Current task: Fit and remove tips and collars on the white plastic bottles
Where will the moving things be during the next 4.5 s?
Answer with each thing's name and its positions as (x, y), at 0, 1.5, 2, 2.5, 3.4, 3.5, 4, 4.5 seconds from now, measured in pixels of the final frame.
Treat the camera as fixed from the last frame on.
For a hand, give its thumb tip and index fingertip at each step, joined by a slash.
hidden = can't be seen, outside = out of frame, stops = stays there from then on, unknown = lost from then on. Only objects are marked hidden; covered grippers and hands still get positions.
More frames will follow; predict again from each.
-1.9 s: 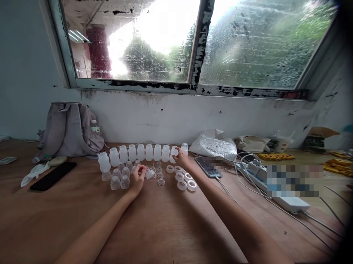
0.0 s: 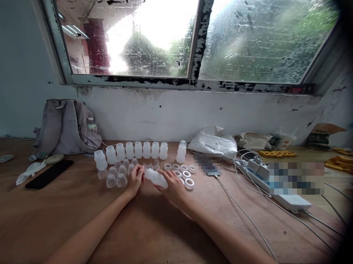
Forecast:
white plastic bottle: (158, 179) (159, 178) (160, 177) (159, 178) (159, 184) (160, 184) (162, 180) (166, 175)
white collar with clear tip: (148, 174) (149, 173) (151, 172) (151, 173) (153, 174) (153, 174) (157, 166) (156, 165)
clear dome cap: (134, 164) (134, 164) (134, 164) (134, 164) (134, 164) (134, 164) (133, 163) (136, 156)
left hand: (144, 168)/(144, 173) (145, 168)/(144, 173) (146, 169)/(148, 168) (149, 171)/(148, 166) (150, 169)/(156, 174) (151, 171)/(155, 177) (138, 164)/(138, 158) (133, 156)/(135, 153)
right hand: (157, 185)/(157, 171) (158, 184)/(158, 170) (160, 183)/(160, 169) (159, 184)/(159, 169) (156, 183)/(158, 175) (157, 182)/(158, 177) (161, 179)/(162, 173) (167, 172)/(166, 168)

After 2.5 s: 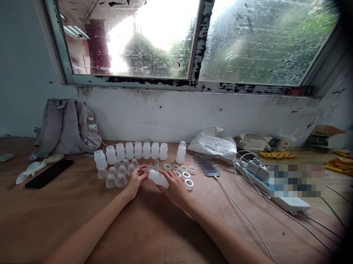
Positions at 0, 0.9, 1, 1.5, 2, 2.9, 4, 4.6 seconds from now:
white plastic bottle: (159, 179) (159, 184) (159, 185) (161, 181) (165, 175) (163, 179) (161, 188) (167, 184)
white collar with clear tip: (151, 174) (152, 174) (153, 175) (157, 167) (155, 165) (150, 171) (148, 182) (156, 174)
clear dome cap: (134, 164) (134, 164) (134, 164) (133, 163) (136, 156) (143, 169) (143, 180) (153, 172)
left hand: (149, 171)/(148, 166) (150, 169)/(156, 174) (151, 171)/(155, 177) (138, 164)/(138, 159) (132, 156)/(135, 153) (139, 166)/(141, 158) (142, 174)/(141, 173) (153, 164)/(154, 164)
right hand: (159, 185)/(158, 170) (156, 183)/(157, 176) (157, 183)/(157, 178) (160, 180)/(162, 174) (167, 172)/(165, 169) (164, 177)/(161, 172) (168, 182)/(162, 183) (175, 176)/(168, 176)

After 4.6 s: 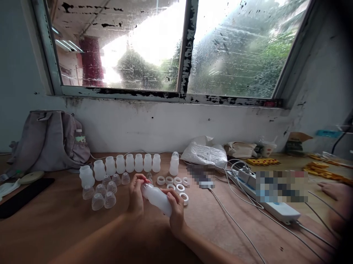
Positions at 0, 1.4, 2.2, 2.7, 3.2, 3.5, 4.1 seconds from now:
white plastic bottle: (160, 201) (166, 165) stops
white collar with clear tip: (147, 191) hidden (166, 155) stops
clear dome cap: (145, 188) hidden (167, 153) stops
white collar ring: (173, 199) (173, 199) (169, 200) (167, 200) (155, 195) (154, 200) (154, 199)
clear silicone tip: (150, 196) (150, 196) (150, 196) (150, 196) (151, 201) (152, 202) (152, 198)
left hand: (144, 179)/(145, 179) (169, 156)/(172, 151) (143, 185)/(141, 186) (151, 195)/(151, 195) (144, 190)/(147, 187) (150, 197)/(152, 196) (150, 191)/(149, 194)
right hand: (168, 192)/(160, 192) (174, 181)/(172, 178) (168, 187)/(167, 188) (170, 203)/(168, 200) (156, 203)/(155, 188) (154, 208)/(152, 199) (155, 198)/(153, 195)

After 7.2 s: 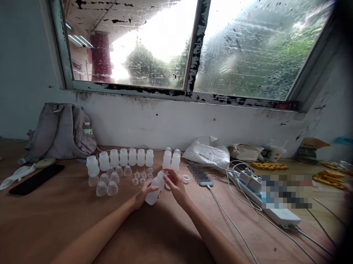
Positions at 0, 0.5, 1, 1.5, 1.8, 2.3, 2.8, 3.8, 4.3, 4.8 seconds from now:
white plastic bottle: (154, 191) (154, 192) (154, 193) (154, 194) (154, 194) (154, 191) (157, 186) (162, 173) (166, 173) (165, 177)
white collar ring: (162, 176) (163, 178) (163, 178) (163, 181) (164, 180) (161, 179) (162, 176) (154, 164) (154, 170) (153, 176)
clear silicone tip: (164, 173) (165, 174) (166, 175) (167, 177) (167, 177) (164, 175) (159, 170) (150, 160) (149, 168) (148, 175)
clear dome cap: (127, 171) (127, 171) (127, 171) (127, 171) (127, 171) (127, 171) (127, 171) (130, 171) (140, 164) (145, 176)
left hand: (158, 186)/(161, 186) (157, 187)/(161, 187) (158, 187)/(162, 188) (159, 189)/(162, 190) (159, 188)/(162, 190) (161, 189)/(162, 182) (163, 190)/(161, 177) (127, 172)/(131, 166) (137, 163)/(139, 160) (142, 170)/(143, 175)
right hand: (166, 175)/(163, 171) (169, 172)/(167, 163) (171, 170)/(167, 171) (169, 172)/(170, 177) (168, 172)/(170, 178) (165, 177)/(162, 174) (163, 175)/(161, 171) (167, 173)/(164, 171) (173, 171)/(171, 169) (171, 173)/(169, 171)

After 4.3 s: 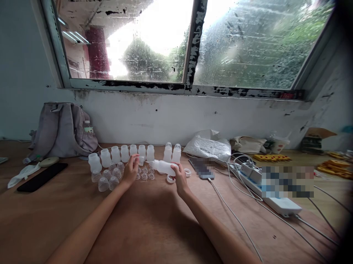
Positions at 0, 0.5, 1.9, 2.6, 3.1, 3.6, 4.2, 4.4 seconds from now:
white plastic bottle: (166, 168) (165, 171) (165, 178) (170, 163) (161, 155) stops
white collar ring: (155, 165) (153, 171) (153, 177) (162, 152) (160, 145) stops
clear silicone tip: (150, 164) (149, 171) (148, 177) (160, 149) (160, 141) stops
clear dome cap: (141, 160) (146, 171) (147, 177) (159, 149) (160, 141) stops
left hand: (137, 159)/(139, 156) (142, 165)/(144, 171) (145, 171)/(147, 178) (163, 149)/(161, 148) (163, 144)/(162, 139) (161, 147)/(162, 143) (163, 146)/(162, 139) (162, 147)/(162, 140)
right hand: (173, 165)/(171, 164) (171, 167)/(170, 165) (170, 172)/(169, 171) (177, 165)/(173, 164) (177, 164)/(177, 162) (173, 170)/(173, 167) (171, 177)/(171, 174) (170, 178)/(171, 177)

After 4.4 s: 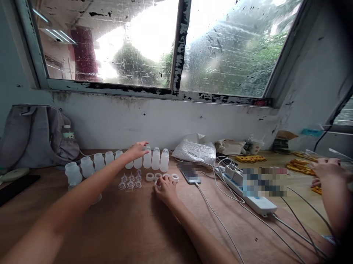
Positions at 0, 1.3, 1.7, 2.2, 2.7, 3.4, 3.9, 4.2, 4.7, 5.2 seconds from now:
white plastic bottle: (147, 159) (154, 161) stops
white collar ring: (158, 185) (142, 189) (140, 198) (138, 198) (139, 196) (140, 194) (140, 194) (140, 196) (140, 189) (147, 184)
clear silicone tip: (138, 185) (137, 198) (139, 199) (137, 197) (139, 195) (142, 193) (143, 192) (142, 194) (141, 186) (146, 181)
left hand: (149, 152)/(149, 145) (137, 202)/(139, 196) (136, 195)/(138, 194) (136, 193)/(137, 194) (137, 192)/(139, 191) (139, 201)/(142, 193) (141, 200)/(143, 193) (137, 200)/(139, 193) (137, 191)/(142, 185) (140, 156)/(140, 153)
right hand: (157, 185)/(158, 184) (143, 195)/(144, 179) (142, 205)/(138, 190) (140, 207)/(136, 190) (144, 195)/(142, 193) (146, 193)/(144, 189) (147, 192)/(145, 188) (143, 195)/(141, 192) (144, 184)/(143, 183) (149, 180)/(150, 178)

